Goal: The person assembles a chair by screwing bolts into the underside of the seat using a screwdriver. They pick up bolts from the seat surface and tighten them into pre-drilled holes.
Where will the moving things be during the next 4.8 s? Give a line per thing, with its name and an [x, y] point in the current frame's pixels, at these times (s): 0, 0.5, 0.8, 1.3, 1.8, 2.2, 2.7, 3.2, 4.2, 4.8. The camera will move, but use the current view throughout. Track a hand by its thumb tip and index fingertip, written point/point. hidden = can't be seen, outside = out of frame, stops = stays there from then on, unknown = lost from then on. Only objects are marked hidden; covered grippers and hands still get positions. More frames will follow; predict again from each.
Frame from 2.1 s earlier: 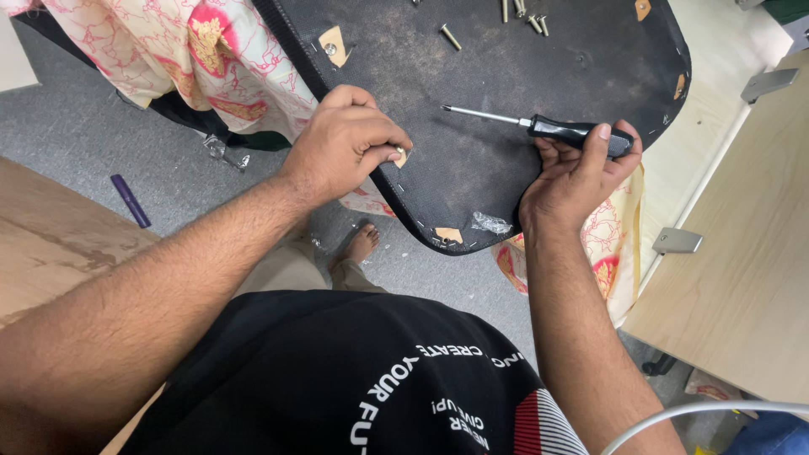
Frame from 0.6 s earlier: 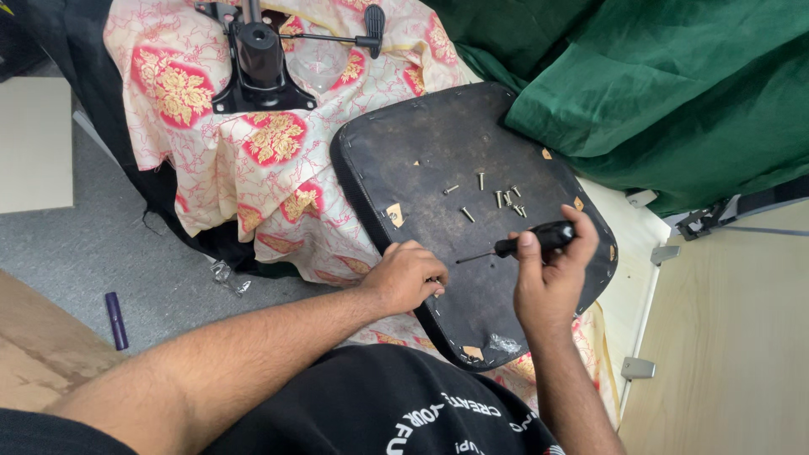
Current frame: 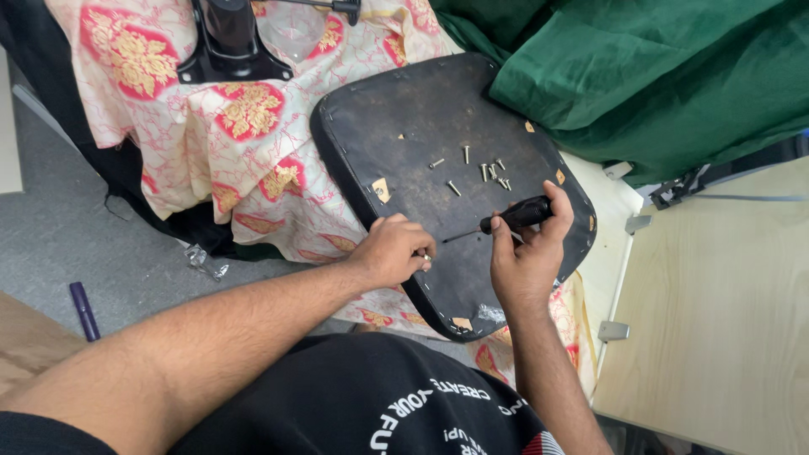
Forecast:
black-handled screwdriver: [496, 222] [505, 223] [501, 218] [489, 221] [488, 218] [484, 231] [478, 237] [480, 243] [501, 244] [504, 240]
silver bolt: [425, 257] [425, 247] [426, 239] [427, 241] [426, 243] [427, 248] [427, 251] [424, 257] stops
left hand: [429, 267]/[430, 258] [428, 257]/[425, 247] [430, 251]/[426, 241] [432, 252]/[428, 239] [430, 255]/[429, 241] [430, 262]/[433, 247] [428, 264]/[430, 251] [426, 271]/[429, 254] stops
right hand: [498, 221]/[552, 184] [510, 219]/[576, 190] [509, 211]/[576, 188] [493, 214]/[549, 191] [521, 209]/[538, 184] [496, 204]/[522, 194] [492, 219]/[507, 200] [504, 219]/[504, 206] [512, 221]/[515, 204] [515, 209]/[514, 194]

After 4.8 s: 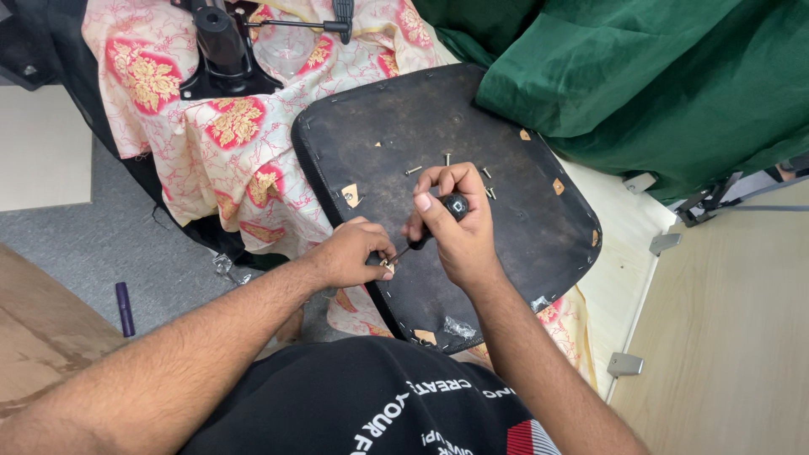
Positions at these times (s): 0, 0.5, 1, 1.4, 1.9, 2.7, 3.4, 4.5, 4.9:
black-handled screwdriver: [423, 233] [424, 235] [417, 231] [419, 240] [414, 238] [411, 244] [407, 245] [403, 236] [403, 245]
right hand: [428, 199]/[435, 186] [430, 203]/[436, 185] [422, 196]/[423, 175] [411, 207]/[427, 189] [401, 206]/[412, 187] [393, 219]/[411, 197] [415, 225]/[407, 203] [381, 222]/[395, 206] [404, 219]/[404, 207]

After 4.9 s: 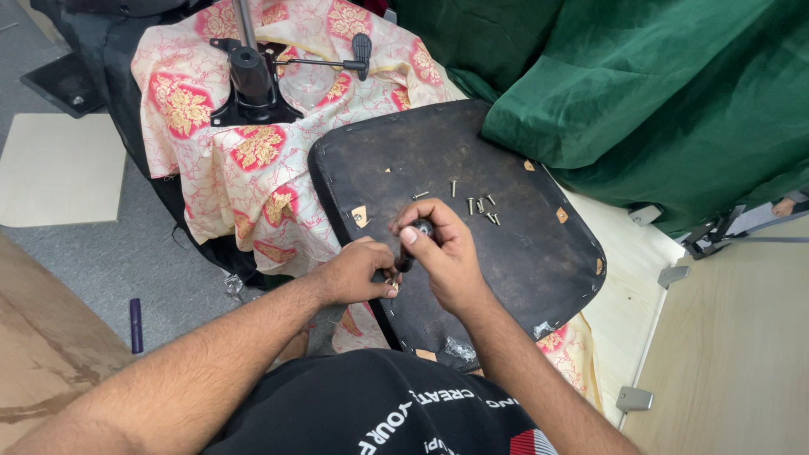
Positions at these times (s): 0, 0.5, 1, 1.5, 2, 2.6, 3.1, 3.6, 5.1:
right hand: [408, 231]/[409, 220] [422, 231]/[412, 225] [422, 233]/[420, 216] [418, 231]/[422, 210] [420, 233]/[425, 221] [417, 215]/[426, 203] [418, 215]/[427, 203] [421, 211]/[426, 217] [416, 194]/[412, 210]

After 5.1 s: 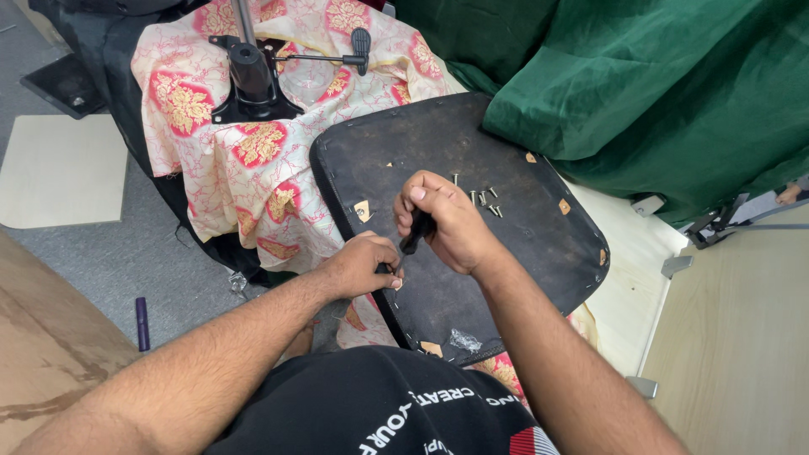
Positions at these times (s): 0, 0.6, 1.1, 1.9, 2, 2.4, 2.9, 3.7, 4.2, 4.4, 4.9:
right hand: [416, 186]/[413, 202] [430, 196]/[420, 210] [423, 188]/[417, 214] [415, 192]/[405, 207] [420, 192]/[415, 215] [445, 203]/[432, 226] [435, 182]/[421, 191] [442, 196]/[428, 220] [469, 175]/[439, 196] [444, 183]/[422, 202] [427, 189]/[414, 218]

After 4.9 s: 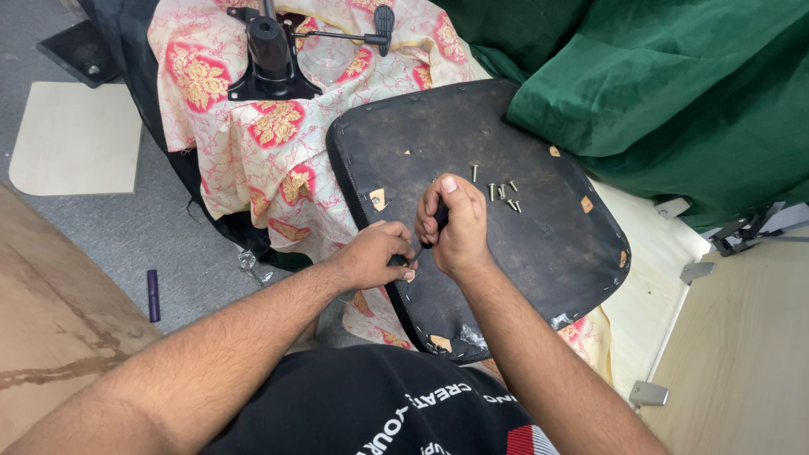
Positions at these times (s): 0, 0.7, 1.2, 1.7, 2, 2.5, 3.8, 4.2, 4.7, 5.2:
black-handled screwdriver: [431, 235] [467, 238] [536, 250] [533, 251] [534, 253] [534, 255] [538, 253] [539, 257] stops
silver bolt: [410, 268] [411, 268] [418, 261] [425, 254] stops
silver bolt: hidden hidden hidden hidden hidden hidden [468, 317] [454, 294] [460, 320] [454, 328]
left hand: [411, 280]/[411, 262] [409, 277]/[412, 263] [421, 256]/[416, 253] [509, 183]/[518, 178] [520, 187]/[522, 188] [536, 184]/[530, 183] [467, 324]/[470, 314] [455, 305]/[458, 297] [460, 324]/[464, 316] [454, 332]/[458, 325]
right hand: [450, 179]/[435, 209] [539, 185]/[509, 203] [578, 246]/[591, 247] [570, 240]/[591, 239] [572, 239]/[593, 238] [573, 241]/[593, 238] [584, 237]/[605, 229] [584, 241]/[604, 233] [580, 239]/[606, 234] [579, 248]/[605, 240]

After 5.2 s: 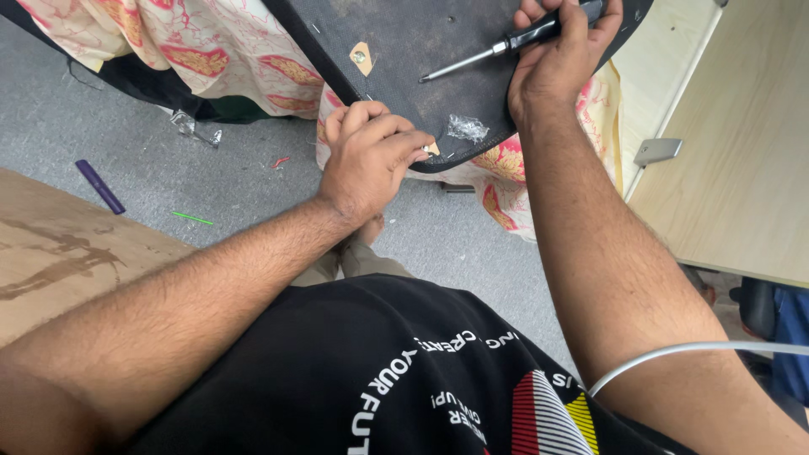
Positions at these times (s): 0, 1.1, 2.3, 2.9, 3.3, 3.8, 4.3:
black-handled screwdriver: [514, 42] [510, 67] [485, 85] [459, 81] [452, 86] [445, 76] [449, 90]
silver bolt: [425, 149] [418, 152] [411, 125] [402, 128] [402, 133] [397, 136] [398, 144]
left hand: [426, 154]/[429, 144] [424, 160]/[419, 149] [425, 133]/[417, 118] [418, 140]/[409, 123] [416, 149]/[407, 126] [412, 153]/[402, 130] [414, 162]/[403, 140]
right hand: [570, 1]/outside [506, 61]/outside [483, 68]/[565, 1] [478, 55]/outside [444, 43]/[480, 12] [470, 41]/[452, 2] [468, 55]/[443, 32]

